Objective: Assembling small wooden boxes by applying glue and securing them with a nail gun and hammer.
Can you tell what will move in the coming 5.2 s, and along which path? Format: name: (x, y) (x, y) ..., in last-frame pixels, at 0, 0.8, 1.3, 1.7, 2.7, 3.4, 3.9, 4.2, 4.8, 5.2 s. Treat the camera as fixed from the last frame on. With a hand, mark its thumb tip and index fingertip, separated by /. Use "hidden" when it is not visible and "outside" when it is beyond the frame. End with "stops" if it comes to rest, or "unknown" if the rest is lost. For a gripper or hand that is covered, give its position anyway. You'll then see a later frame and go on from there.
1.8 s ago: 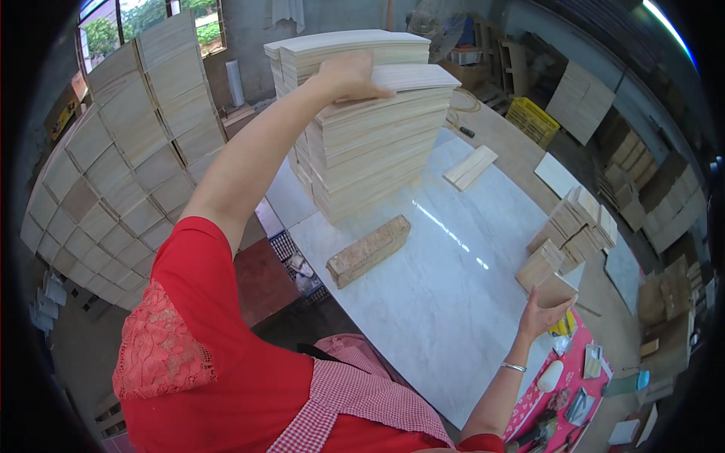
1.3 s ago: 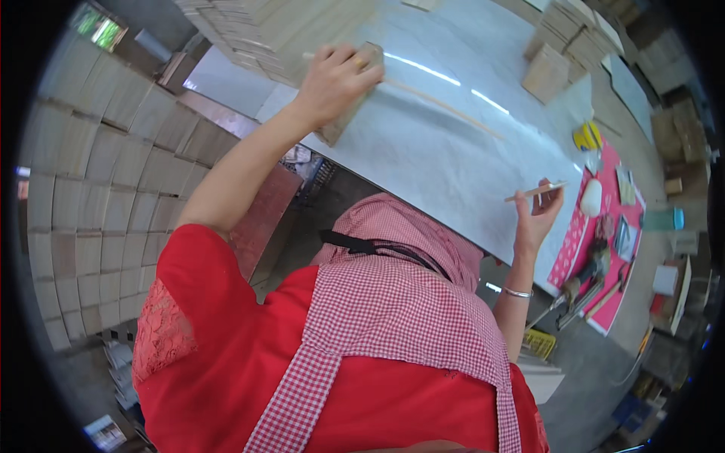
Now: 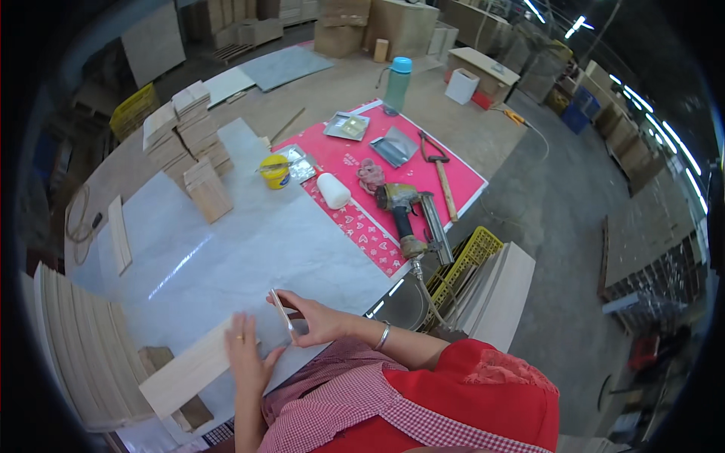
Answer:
long wooden slat: (198, 365) (199, 373) (203, 378) (205, 371) (208, 368) (211, 368) (211, 366) (211, 365) (204, 374) (199, 380)
small square wooden end piece: (283, 316) (280, 318) (268, 327) (268, 328) (270, 331) (266, 331) (263, 327) (267, 330) hidden hidden
pneumatic nail gun: (408, 217) (408, 217) (408, 217) (408, 217) (408, 217) (408, 217) (408, 217) (408, 217) (407, 203) (381, 214)
left hand: (281, 351)/(254, 317) (256, 354)/(225, 314) (266, 362)/(232, 318) (272, 357)/(239, 312) (272, 357)/(242, 312) (273, 357)/(242, 314) (275, 357)/(243, 313) (275, 356)/(243, 312) (275, 346)/(241, 309) (279, 341)/(246, 303)
right hand: (295, 344)/(272, 292) (294, 347)/(270, 297) (285, 350)/(255, 306) (283, 348)/(252, 309) (284, 348)/(251, 311) (275, 350)/(250, 312) (272, 344)/(250, 316) (262, 317)/(255, 305) (404, 216)/(416, 191) (390, 238)/(389, 214)

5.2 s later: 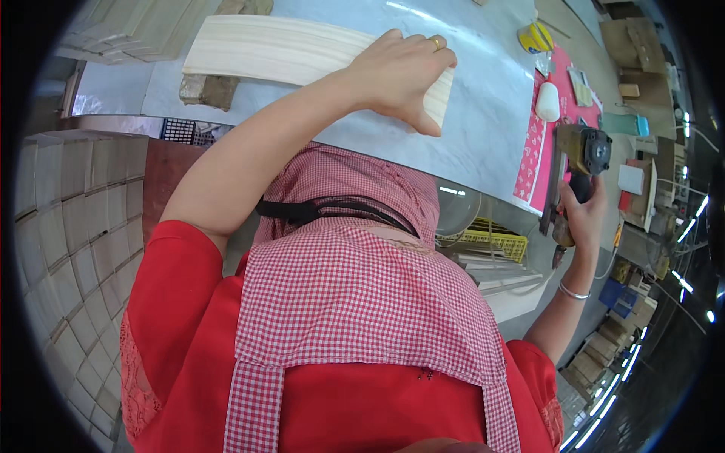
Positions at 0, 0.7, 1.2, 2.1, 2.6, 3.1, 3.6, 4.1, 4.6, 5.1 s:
long wooden slat: (319, 53) (319, 51) (319, 53) (319, 59) (318, 62) (324, 69) outside (355, 91) (357, 86) (364, 82)
small square wooden end piece: hidden hidden hidden hidden hidden hidden hidden outside (492, 24) (483, 119)
pneumatic nail gun: (580, 170) (530, 145) (529, 142) (534, 87) (532, 80) (572, 158) (559, 161) (556, 174) stops
left hand: (425, 124)/(446, 65) (424, 119)/(443, 66) (422, 119)/(443, 68) (426, 121)/(434, 68) (426, 124)/(434, 67) (374, 71)/(371, 33) outside (313, 104)/(314, 98) (351, 153)/(353, 147) (438, 143)/(456, 96)
right hand: (563, 185)/(575, 173) (518, 179)/(533, 147) (521, 180)/(530, 140) (528, 119)/(536, 94) (525, 112)/(534, 89) (559, 184)/(572, 169) (550, 150)/(567, 146) outside (482, 36)/(504, 28) (483, 142)/(497, 121)

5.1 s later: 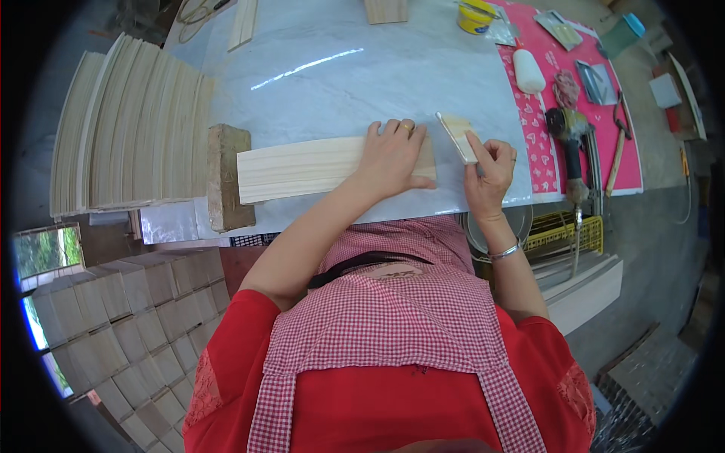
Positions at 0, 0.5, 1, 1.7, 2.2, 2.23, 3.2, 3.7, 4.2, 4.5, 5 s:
long wooden slat: (335, 165) (339, 166) (345, 165) (345, 165) (345, 165) (345, 165) (322, 159) (334, 155) stops
small square wooden end piece: (458, 138) (449, 157) (474, 135) (476, 137) (492, 138) (491, 138) (423, 151) (421, 151) stops
left hand: (428, 182)/(422, 130) (419, 181)/(422, 133) (424, 157)/(433, 137) (447, 172)/(455, 158) (462, 169)/(461, 174) (465, 171)/(464, 175) (409, 179)/(406, 111) (419, 180)/(419, 111) stops
right hand: (472, 158)/(469, 133) (462, 177)/(465, 152) (484, 144)/(481, 130) (470, 147)/(460, 138) (500, 143)/(490, 134) (500, 143)/(489, 135) (419, 169)/(432, 128) (415, 175)/(426, 128) stops

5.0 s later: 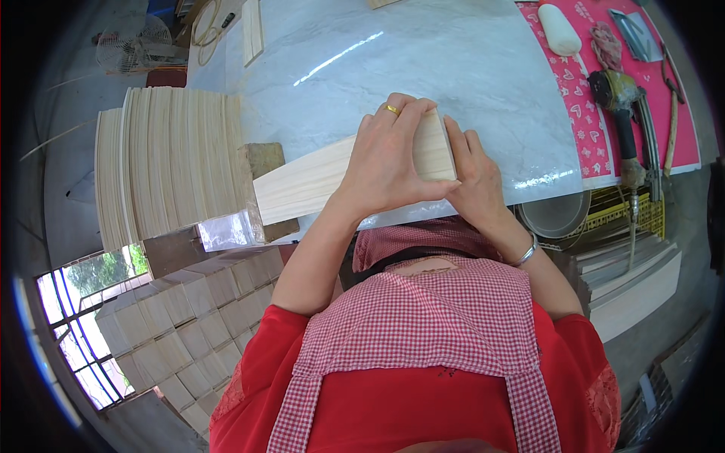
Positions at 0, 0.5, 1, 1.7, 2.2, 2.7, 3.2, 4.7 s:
long wooden slat: (347, 169) (349, 168) (352, 169) (346, 172) (335, 171) (332, 168) (331, 169) (351, 168)
small square wooden end piece: (447, 145) (449, 144) (446, 142) (450, 163) (452, 177) (452, 174) (451, 177) (447, 136)
pneumatic nail gun: (622, 114) (622, 114) (622, 114) (619, 111) (631, 87) (560, 141) (572, 106) (619, 145)
left hand: (446, 183)/(432, 106) (446, 181)/(431, 108) (444, 180)/(429, 107) (450, 175)/(431, 105) (458, 164)/(438, 99) (462, 167)/(440, 97) (461, 166)/(439, 99) (437, 172)/(422, 100)
right hand: (445, 167)/(450, 118) (446, 173)/(454, 126) (456, 186)/(458, 167) (605, 141)/(626, 117) (630, 122)/(639, 108) (566, 189)/(576, 141) (580, 167)/(589, 120) (453, 177)/(459, 172)

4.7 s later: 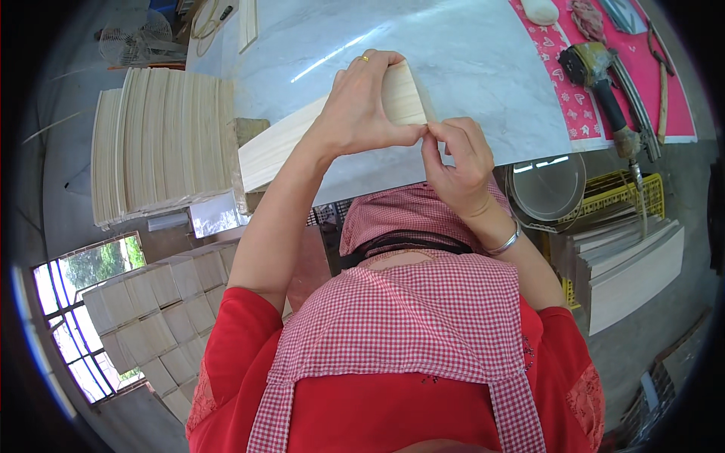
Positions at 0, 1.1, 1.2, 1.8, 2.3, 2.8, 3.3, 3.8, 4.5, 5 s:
small square wooden end piece: (421, 93) (423, 92) (421, 93) (428, 116) (433, 133) (432, 135) (432, 136) (428, 139) (422, 137) (418, 135)
pneumatic nail gun: (600, 88) (600, 88) (600, 88) (599, 76) (607, 60) (500, 75) (472, 72) (435, 63) (409, 21) (407, 17)
left hand: (414, 129)/(397, 61) (417, 129)/(400, 63) (418, 129)/(400, 63) (426, 124)/(408, 62) (433, 121)/(413, 60) (438, 126)/(411, 59) (438, 124)/(412, 61) (440, 121)/(395, 66) (443, 128)/(397, 79) (444, 130)/(398, 78)
right hand: (431, 134)/(434, 125) (432, 157)/(437, 121) (432, 155)/(438, 118) (606, 104)/(620, 83) (620, 103)/(627, 90) (534, 116)/(525, 62) (515, 113)/(509, 55) (493, 95)/(489, 46) (475, 41)/(462, 0) (475, 42)/outside

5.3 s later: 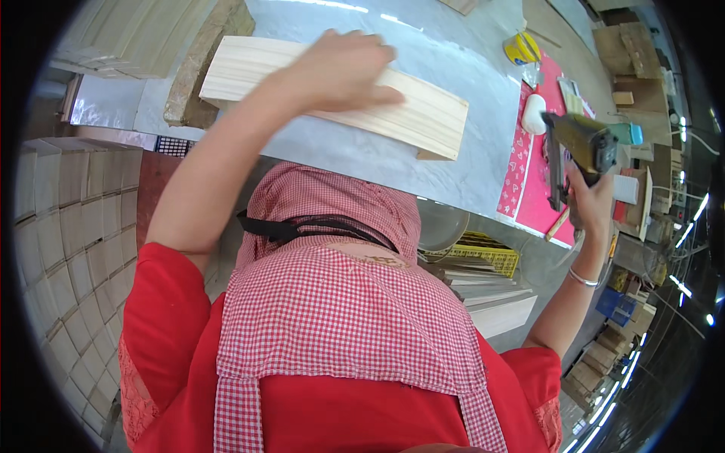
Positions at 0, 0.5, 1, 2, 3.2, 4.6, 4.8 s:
long wooden slat: (338, 91) (363, 101) (359, 114) (380, 122) (375, 106) (353, 101) (355, 102)
small square wooden end piece: (219, 104) (258, 57) (251, 80) (308, 74) (289, 68) (248, 53) (249, 51)
small square wooden end piece: (432, 155) (477, 119) (468, 137) (491, 134) (472, 140) (450, 130) (448, 130)
pneumatic nail gun: (580, 149) (550, 181) stops
white glue bottle with red nozzle: (534, 113) (534, 113) (539, 111) (316, 91) (476, 83) (552, 167) (559, 182)
left hand: (410, 99)/(397, 58) (385, 141)/(389, 128) (387, 145)/(393, 99) (395, 139)/(392, 95) (386, 135)/(393, 89) (349, 127)/(363, 82) (347, 127)/(361, 83)
right hand: (564, 174)/(574, 164) (539, 193)/(557, 184) (524, 108)/(546, 118) (350, 112)/(394, 56) (490, 113)/(524, 90) (544, 172)/(565, 158) (549, 187)/(568, 174)

